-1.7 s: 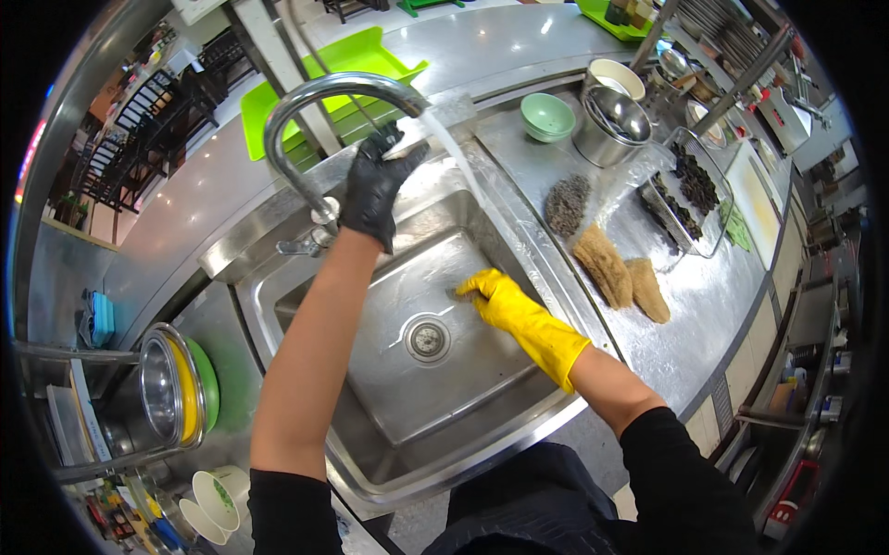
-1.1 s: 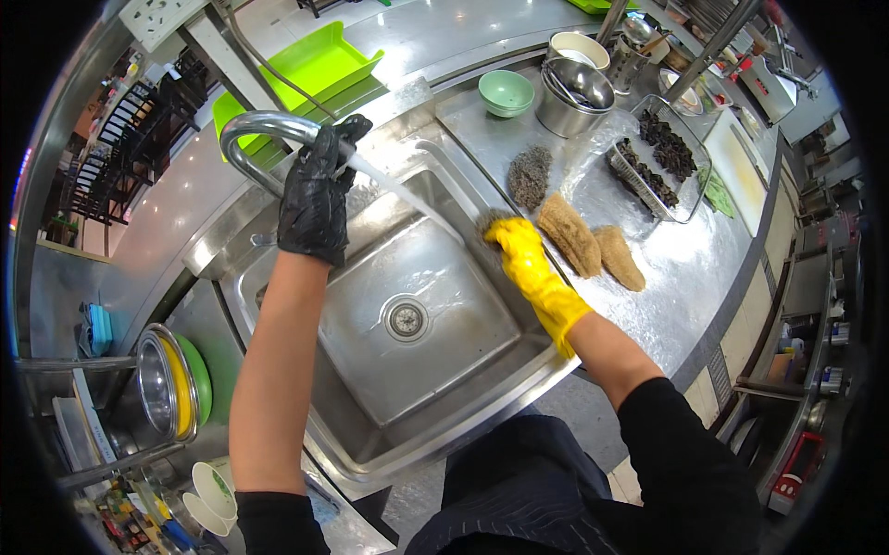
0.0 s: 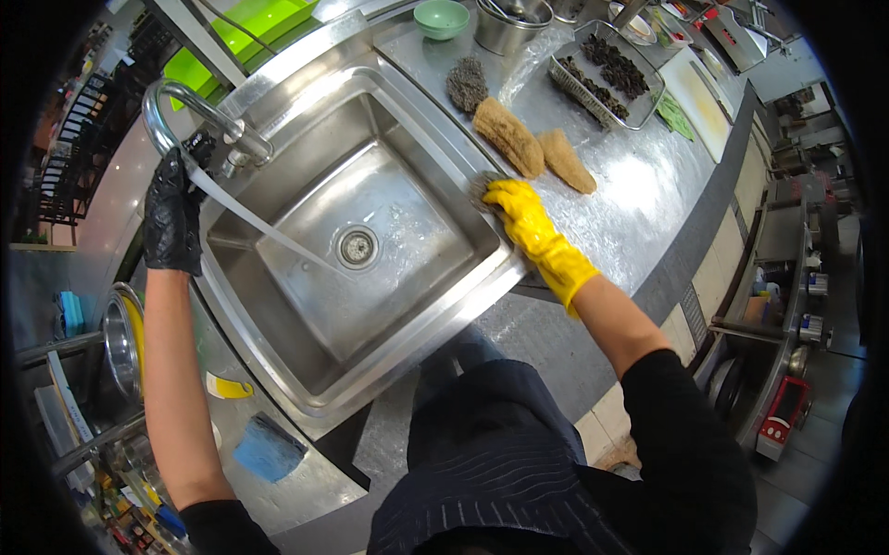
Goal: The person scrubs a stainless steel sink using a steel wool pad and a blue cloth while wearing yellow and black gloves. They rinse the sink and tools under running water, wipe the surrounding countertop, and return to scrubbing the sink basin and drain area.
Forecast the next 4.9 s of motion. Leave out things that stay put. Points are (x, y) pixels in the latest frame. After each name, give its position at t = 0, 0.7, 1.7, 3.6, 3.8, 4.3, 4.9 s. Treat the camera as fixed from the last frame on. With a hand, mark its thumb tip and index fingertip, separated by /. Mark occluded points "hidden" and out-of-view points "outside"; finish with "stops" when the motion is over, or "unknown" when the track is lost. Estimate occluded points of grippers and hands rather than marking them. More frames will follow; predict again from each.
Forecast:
steel wool scouring pad: (485, 187) (498, 191) (489, 255) (310, 263) (317, 246) (349, 263) (320, 251)
chrome gooseneck faucet spout: (156, 97) (159, 98) (162, 94) (146, 148) stops
left hand: (171, 157)/(194, 140) (175, 147)/(198, 134) (188, 121)/(208, 120) (202, 148)/(205, 131) (203, 170)/(208, 159) (335, 271)/(328, 263) (322, 293)/(298, 278)
right hand: (494, 213)/(488, 195) (510, 214)/(499, 201) (496, 269)/(492, 259) (320, 236)/(313, 243) (321, 225)/(311, 228) (355, 255)/(351, 237) (321, 234)/(313, 250)

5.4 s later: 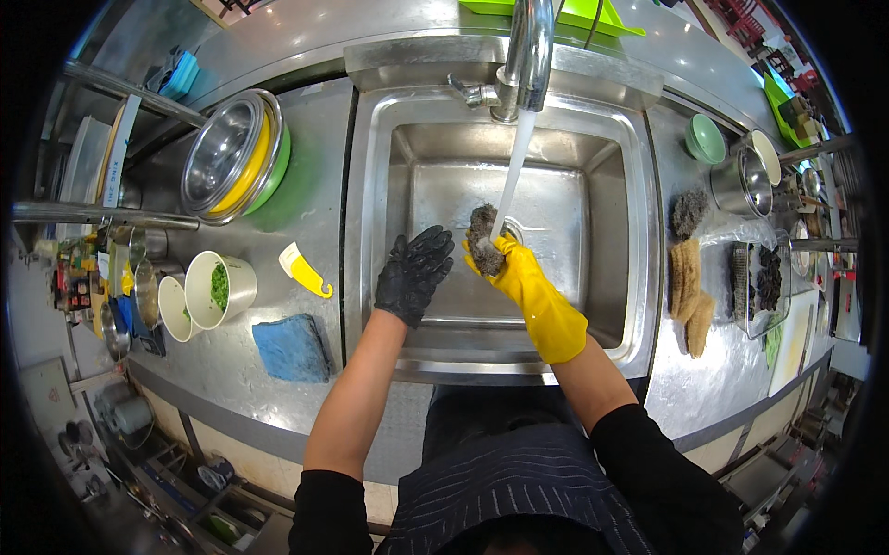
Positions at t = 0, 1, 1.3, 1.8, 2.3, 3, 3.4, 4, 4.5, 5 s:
steel wool scouring pad: (483, 240) (483, 263) (528, 262) (499, 235) (556, 132) (525, 151) (545, 264) stops
chrome gooseneck faucet spout: (536, 31) (536, 31) (536, 31) (550, 29) outside outside outside outside outside outside
left hand: (404, 236)/(434, 229) (389, 264)/(393, 248) (415, 253)/(414, 235) (519, 119)/(503, 87) (484, 103)/(480, 82) (478, 95)/(476, 76) (566, 111)/(568, 90) (638, 97)/(621, 80) (635, 92)/(617, 75) (635, 91)/(613, 75)
right hand: (493, 231)/(483, 223) (482, 256)/(477, 252) (527, 256)/(524, 254) (506, 221)/(492, 220) (561, 118)/(555, 119) (532, 138)/(526, 137) (554, 213)/(558, 210) (618, 134)/(589, 124) (629, 94)/(598, 86) (619, 83)/(591, 80)

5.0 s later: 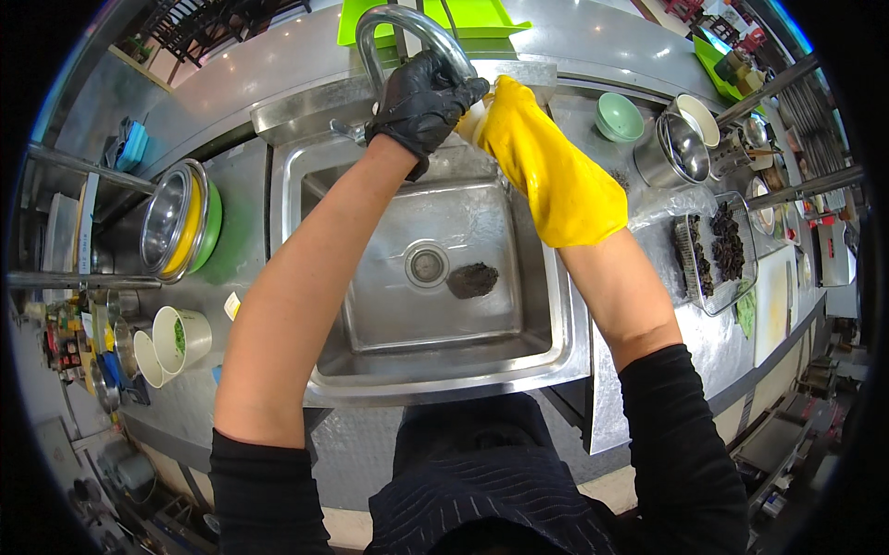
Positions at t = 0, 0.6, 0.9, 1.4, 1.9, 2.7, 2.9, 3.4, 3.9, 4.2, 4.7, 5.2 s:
left hand: (489, 89)/(467, 80) (490, 86)/(468, 76) (476, 101)/(457, 82) (328, 199)/(318, 184) (352, 192)/(349, 166) (392, 187)/(390, 158) (338, 189)/(336, 165) (346, 170)/(330, 142) (382, 167)/(370, 139) (379, 171)/(370, 144) (416, 189)/(419, 179) (431, 165)/(438, 166)
right hand: (500, 83)/(473, 89) (494, 68)/(464, 76) (496, 72)/(465, 75) (489, 80)/(458, 80) (515, 68)/(474, 73) (510, 70)/(476, 75) (497, 70)/(465, 76) (496, 75)/(468, 81) (486, 73)/(460, 83) (483, 73)/(459, 83) (489, 82)/(464, 92) (491, 136)/(470, 146)

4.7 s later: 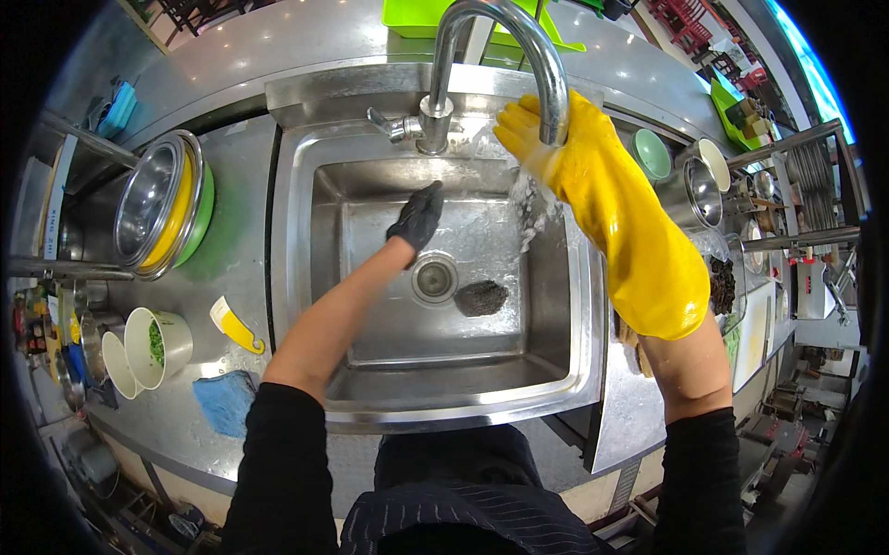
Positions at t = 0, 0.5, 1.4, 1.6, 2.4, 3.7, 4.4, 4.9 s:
steel wool scouring pad: (481, 298) (481, 298) (481, 298) (481, 298) (481, 298) (481, 298) (494, 227) (465, 128)
chrome gooseneck faucet spout: (497, 10) (497, 10) (497, 10) (497, 10) (497, 10) (492, 28) (486, 13) (486, 13)
left hand: (450, 198)/(451, 187) (473, 175)/(475, 177) (368, 166)/(351, 131) (430, 181)/(421, 141) (429, 176)/(415, 140) (525, 116)/(538, 107) (334, 262)/(333, 224) (343, 264)/(339, 225)
right hand: (569, 107)/(538, 109) (560, 163)/(532, 166) (522, 153)/(538, 132) (490, 165)/(488, 144) (482, 160)/(477, 136) (491, 308)/(491, 282) (495, 226)/(493, 219) (456, 139)/(467, 133)

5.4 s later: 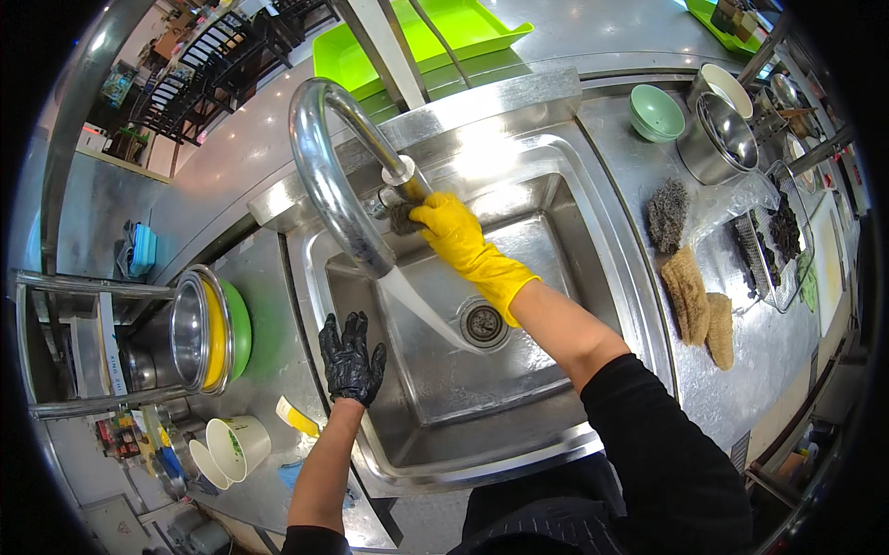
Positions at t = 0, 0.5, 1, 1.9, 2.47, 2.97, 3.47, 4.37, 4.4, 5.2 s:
steel wool scouring pad: (404, 218) (397, 220) (398, 211) (425, 201) (427, 255) (486, 312) (454, 271) (446, 236) (453, 259) (514, 326)
left hand: (379, 349)/(361, 318) (384, 347)/(361, 320) (385, 347)/(363, 323) (392, 343)/(371, 321) (390, 345)/(370, 326) (390, 341)/(372, 327) (391, 342)/(373, 327) stops
right hand: (422, 224)/(413, 212) (421, 217)/(408, 209) (430, 202)/(423, 200) (452, 204)/(432, 187) (443, 252)/(430, 250) (488, 316)/(476, 293) (472, 258)/(457, 251) (467, 239)/(452, 228) (474, 261)/(459, 251) (503, 309)/(496, 301)

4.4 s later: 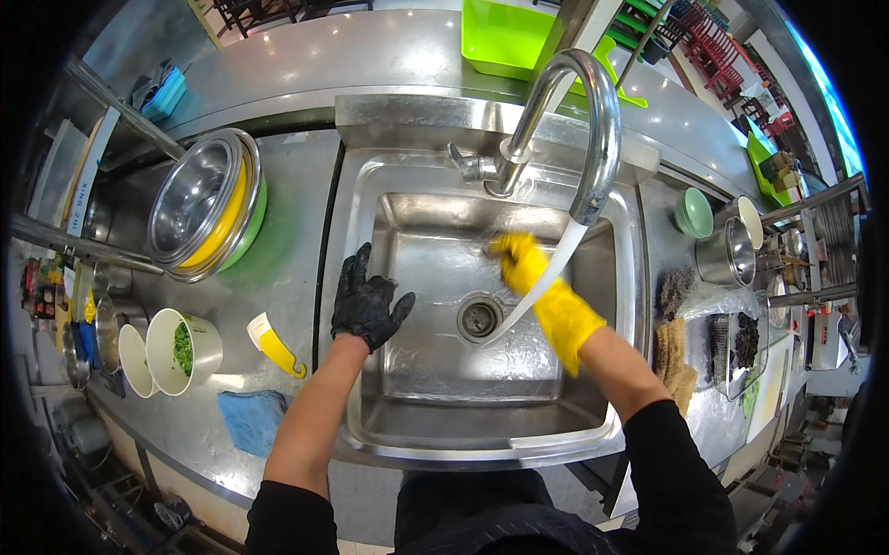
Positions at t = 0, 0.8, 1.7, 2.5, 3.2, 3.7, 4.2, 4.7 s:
steel wool scouring pad: (496, 247) (511, 330) (503, 189) (485, 315) (546, 306) (575, 301) (564, 340) (543, 400)
right hand: (509, 258)/(501, 244) (505, 312)/(501, 302) (521, 196)/(518, 187) (487, 312)/(485, 295) (521, 260)/(517, 257) (557, 315)/(560, 313) (575, 395)/(576, 393) (549, 410)/(544, 400)

